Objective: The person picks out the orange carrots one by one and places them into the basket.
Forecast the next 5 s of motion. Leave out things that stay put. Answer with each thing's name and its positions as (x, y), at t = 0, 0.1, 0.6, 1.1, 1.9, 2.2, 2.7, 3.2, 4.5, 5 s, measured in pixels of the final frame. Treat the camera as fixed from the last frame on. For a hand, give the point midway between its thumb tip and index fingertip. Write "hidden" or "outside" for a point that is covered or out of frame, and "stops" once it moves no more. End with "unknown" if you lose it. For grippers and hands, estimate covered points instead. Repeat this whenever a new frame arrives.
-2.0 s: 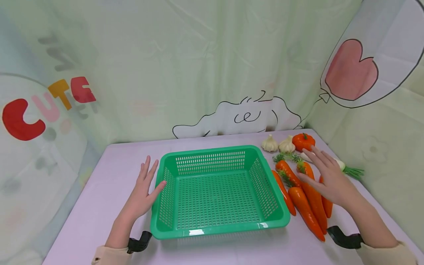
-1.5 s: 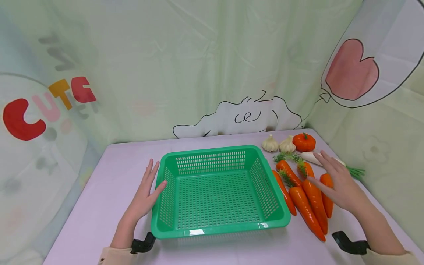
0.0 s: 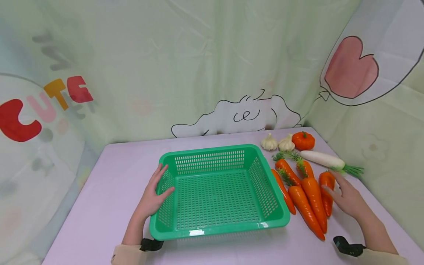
orange carrot: (327, 191) (327, 191) (327, 191) (325, 192) (326, 191) (324, 188) (312, 180) (296, 174) (245, 170) (228, 172)
right hand: (335, 178) (334, 179) (332, 182) (333, 181) (336, 179) (336, 175) (326, 166) (314, 157) (264, 149) (244, 155)

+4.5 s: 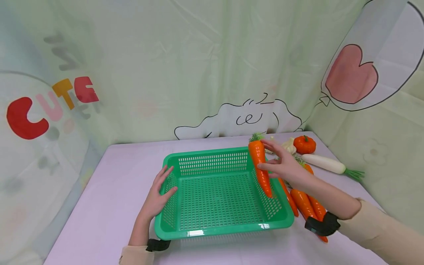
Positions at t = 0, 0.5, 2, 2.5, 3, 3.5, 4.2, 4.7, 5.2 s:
orange carrot: (260, 166) (241, 170) (208, 185) (199, 190) (192, 192) (188, 196) (185, 202) stops
right hand: (269, 151) (249, 156) (212, 176) (204, 180) (196, 183) (193, 188) (193, 188) (200, 179) (232, 177)

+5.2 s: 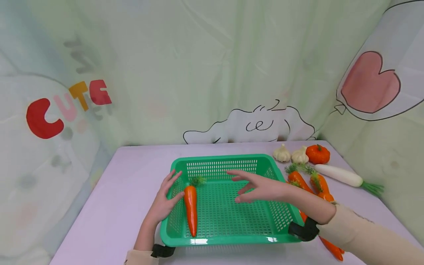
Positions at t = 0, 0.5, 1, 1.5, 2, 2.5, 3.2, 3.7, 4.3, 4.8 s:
orange carrot: (329, 206) (329, 206) (329, 206) (329, 206) (329, 206) (329, 206) (329, 206) (329, 206) (329, 215) (330, 209)
right hand: (241, 184) (274, 184) (298, 185) (318, 189) (335, 190) (342, 195) (341, 203) (340, 207) (341, 206) (341, 198)

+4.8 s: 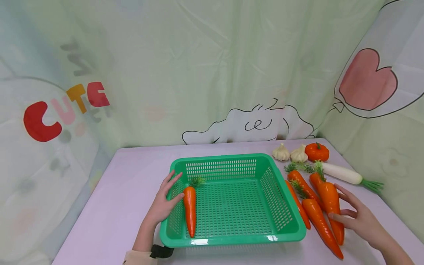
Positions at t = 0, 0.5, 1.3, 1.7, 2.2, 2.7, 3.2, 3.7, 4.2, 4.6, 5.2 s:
orange carrot: (333, 210) (327, 203) (303, 191) (290, 186) (275, 182) (258, 182) (245, 180) (238, 180) (231, 185) (225, 189) (217, 197)
right hand: (340, 196) (336, 189) (312, 174) (299, 169) (283, 165) (266, 166) (252, 165) (243, 169) (235, 175) (229, 180) (222, 188)

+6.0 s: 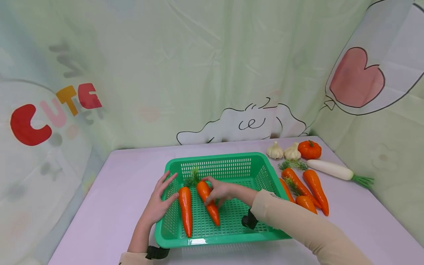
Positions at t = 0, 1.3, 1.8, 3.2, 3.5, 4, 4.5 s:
right hand: (213, 192) (215, 185) (221, 183) (262, 176) (272, 175) (290, 178) (303, 179)

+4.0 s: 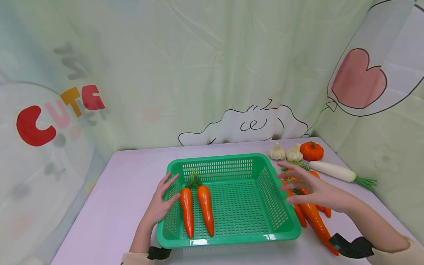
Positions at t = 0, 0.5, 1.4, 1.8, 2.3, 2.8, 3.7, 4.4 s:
right hand: (291, 179) (305, 180) (322, 185) (324, 194) (325, 201) (323, 206) (318, 210) (317, 210)

